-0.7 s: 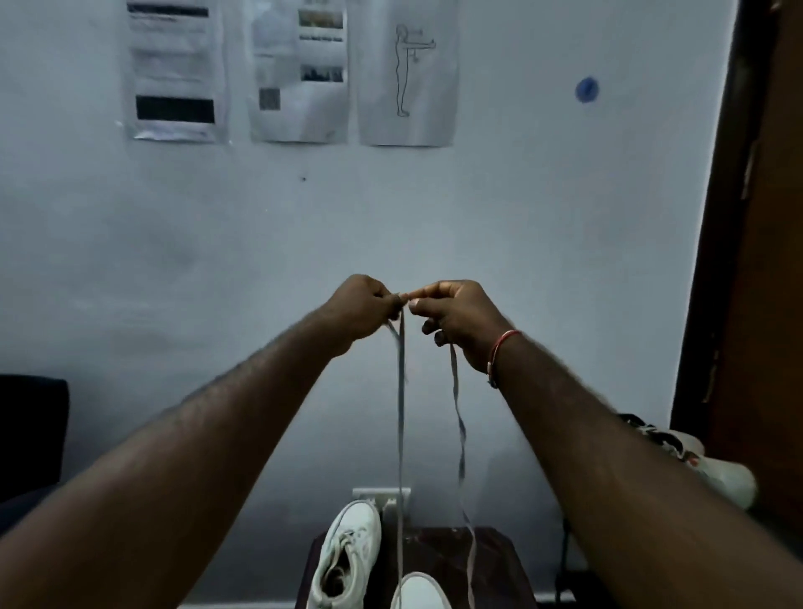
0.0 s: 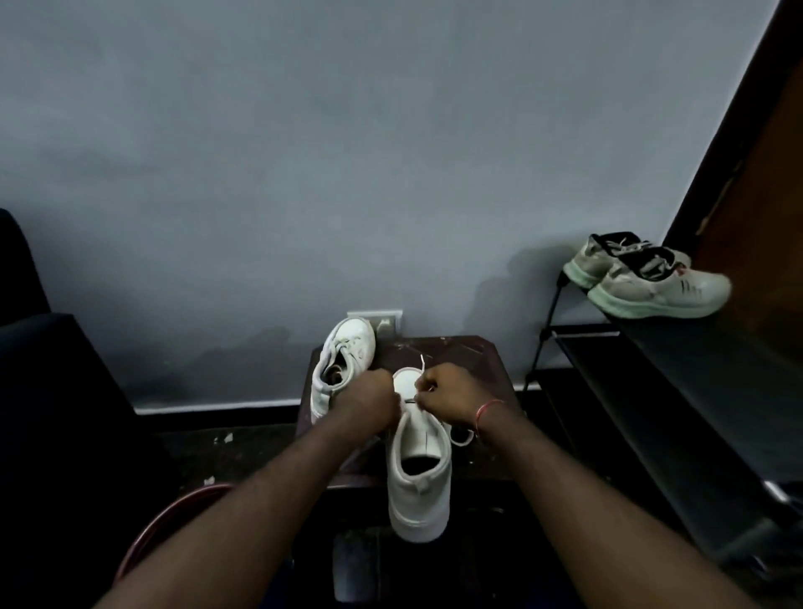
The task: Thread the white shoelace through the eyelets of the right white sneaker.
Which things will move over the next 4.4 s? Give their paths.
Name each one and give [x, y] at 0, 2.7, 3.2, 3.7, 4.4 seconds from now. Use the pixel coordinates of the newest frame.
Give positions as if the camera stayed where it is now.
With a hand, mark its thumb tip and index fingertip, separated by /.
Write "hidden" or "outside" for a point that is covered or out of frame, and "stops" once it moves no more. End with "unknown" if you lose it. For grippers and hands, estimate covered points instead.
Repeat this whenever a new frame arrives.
white sneaker: [419, 455] hidden [416, 413] [418, 454] [419, 455]
white shoelace: [423, 392] outside [419, 212] [330, 403] [420, 387]
left hand: [395, 390]/[382, 389] outside outside [350, 153]/[365, 152] [409, 358]/[406, 357]

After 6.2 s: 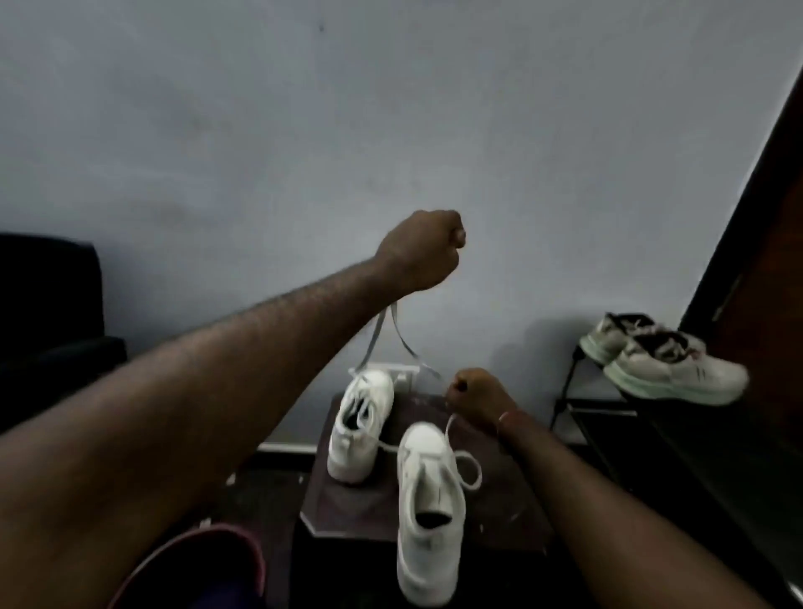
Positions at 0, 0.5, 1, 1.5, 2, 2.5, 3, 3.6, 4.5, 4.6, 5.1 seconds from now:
white sneaker: [430, 509] [430, 509] [430, 509] [430, 509] [430, 509] [430, 509] [430, 509] [432, 500] [429, 530] [430, 532] [428, 504]
white shoelace: [420, 364] [383, 431] [382, 412] [451, 211] [472, 153] [422, 310] [436, 421] [422, 436] [394, 450] [393, 451] [416, 449]
left hand: [441, 240]/[459, 245] [434, 293]/[450, 298] [429, 278]/[442, 286] outside outside [466, 90]/[467, 99] [447, 434]/[432, 406] [424, 498]/[422, 477] [425, 499]/[407, 471] [429, 495]/[397, 458] [412, 500]/[396, 441]
right hand: [441, 396]/[451, 410] [405, 459]/[409, 449] [400, 432]/[411, 427] [486, 16]/[474, 49] outside/[492, 1] [512, 132]/[505, 141] [454, 417]/[439, 410] [437, 446]/[440, 430] [407, 457]/[392, 436] [402, 447]/[391, 431] [424, 444]/[422, 423]

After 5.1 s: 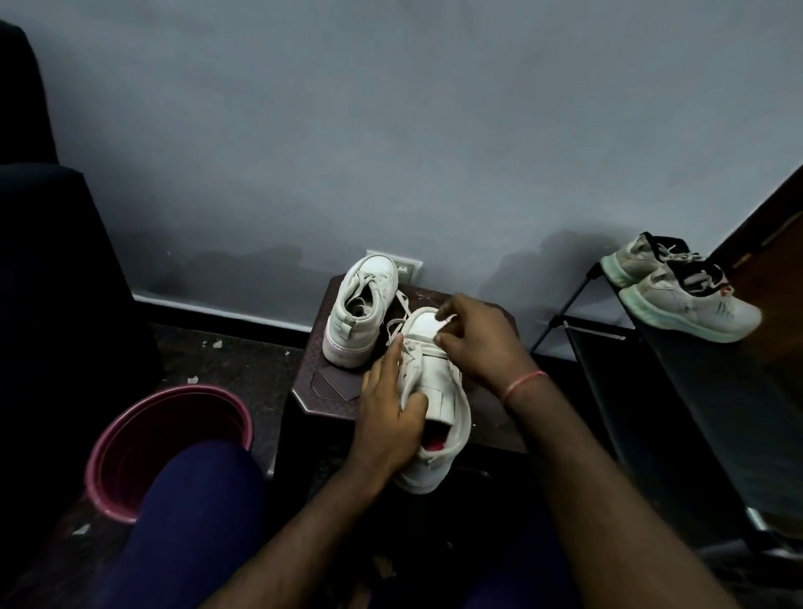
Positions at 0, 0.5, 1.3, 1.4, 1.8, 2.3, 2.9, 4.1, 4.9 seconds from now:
white sneaker: [433, 399] [423, 398] [442, 402] [441, 403] [441, 402] [444, 407] [444, 404] [442, 415] [448, 416]
white shoelace: [424, 344] [417, 349] [434, 349] [428, 351] [435, 350] [436, 357] [461, 350] [449, 350] [464, 368]
left hand: [416, 394]/[404, 334] [409, 402]/[405, 344] [408, 404]/[420, 348] [412, 401]/[422, 349] [412, 402]/[424, 350] [421, 405]/[413, 343] [423, 402]/[396, 342] [458, 314]/[469, 309] [451, 366]/[451, 375]
right hand: [433, 340]/[434, 319] [420, 361]/[410, 353] [449, 347]/[441, 348] [433, 354]/[428, 353] [439, 346]/[433, 350] [429, 368]/[432, 360] [494, 298]/[492, 317] [459, 298]/[446, 269] [472, 380]/[459, 372]

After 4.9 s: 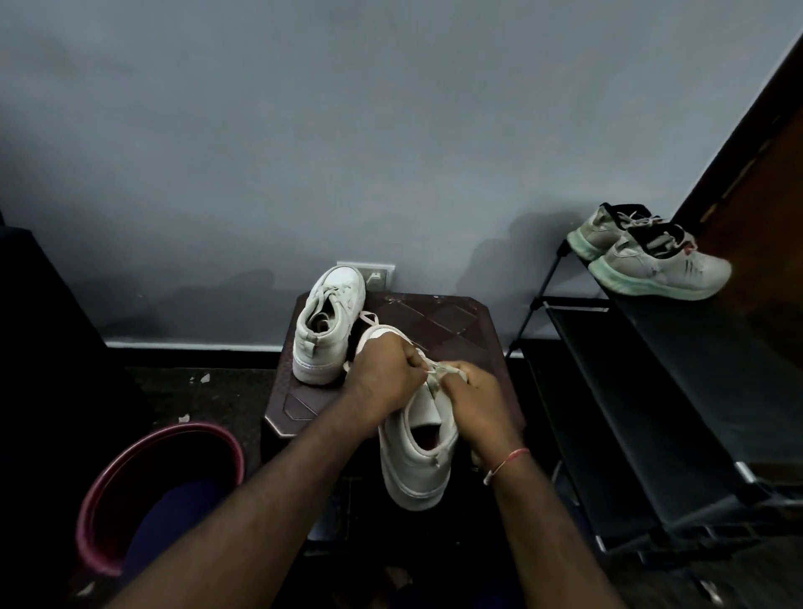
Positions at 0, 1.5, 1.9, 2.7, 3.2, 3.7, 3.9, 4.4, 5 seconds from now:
white shoelace: [433, 368] [424, 366] [421, 364] [416, 367] [428, 371] [437, 365] [432, 368] [437, 377] [432, 372]
left hand: [420, 368]/[421, 376] [418, 369]/[421, 370] [424, 374]/[429, 361] [421, 370]/[427, 358] [420, 375]/[423, 361] [422, 377]/[434, 364] [427, 378]/[427, 341] [428, 392]/[405, 341] [422, 390]/[401, 345]
right hand: [443, 379]/[428, 373] [439, 358]/[421, 373] [429, 368]/[424, 369] [442, 382]/[442, 398] [440, 355]/[434, 359] [457, 346]/[446, 354] [463, 345]/[458, 353] [465, 333]/[456, 342] [445, 340]/[442, 365]

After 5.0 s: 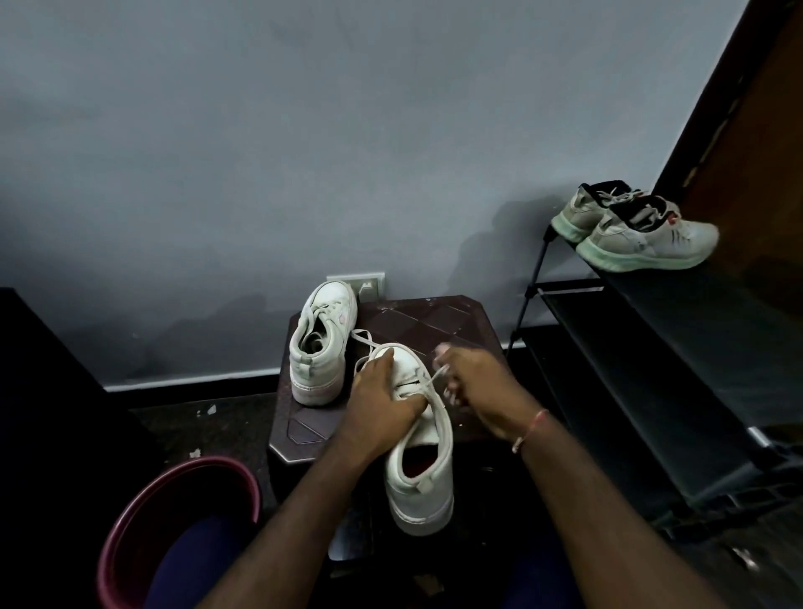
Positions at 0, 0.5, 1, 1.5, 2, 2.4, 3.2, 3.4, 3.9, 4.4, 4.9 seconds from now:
white shoelace: [429, 378] [431, 382] [435, 382] [420, 388] [405, 379] [376, 358] [398, 365] [405, 374] [391, 380] [416, 383] [406, 398]
left hand: [421, 398]/[396, 354] [426, 399]/[406, 363] [422, 399]/[403, 369] [389, 379]/[375, 373] [403, 302]/[409, 282] [378, 275]/[388, 261] [384, 325]/[398, 323] [403, 333]/[402, 300] [350, 311]/[356, 310] [403, 431]/[412, 411] [388, 448]/[401, 440]
right hand: [438, 344]/[438, 369] [464, 333]/[460, 359] [465, 330]/[468, 354] [445, 367]/[457, 386] [424, 335]/[432, 349] [402, 317]/[401, 322] [408, 324]/[404, 322] [416, 332]/[409, 328] [432, 357]/[418, 356] [427, 376]/[425, 367] [424, 394]/[433, 391]

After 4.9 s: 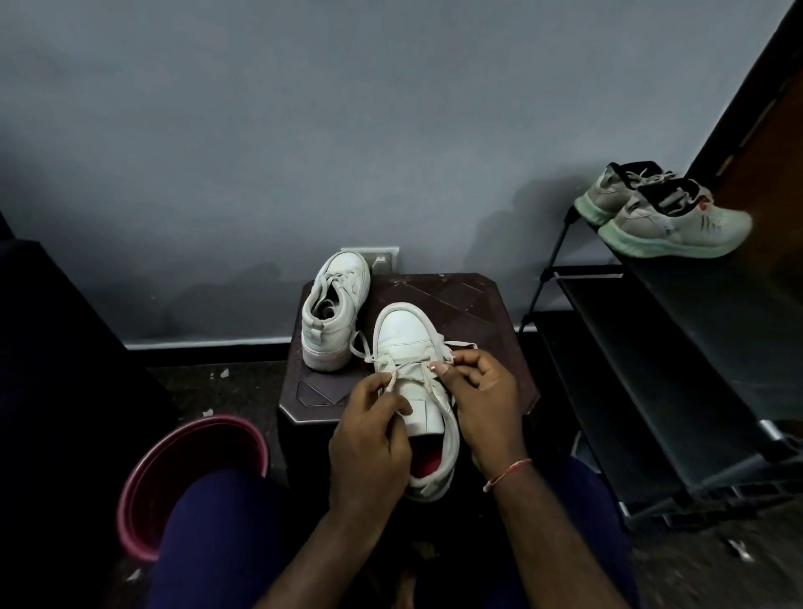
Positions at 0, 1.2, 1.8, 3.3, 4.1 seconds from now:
white sneaker: [417, 402] [418, 397] [421, 409] [407, 399] [403, 391]
white shoelace: [414, 368] [419, 365] [430, 343] [425, 354] [401, 345]
left hand: [394, 414]/[407, 407] [409, 425]/[425, 393] [400, 339]/[403, 334] [404, 355]/[403, 353] [395, 362]/[401, 354]
right hand: [433, 365]/[442, 363] [434, 361]/[431, 356] [424, 349]/[421, 358] [428, 372]/[425, 340] [414, 347]/[406, 350]

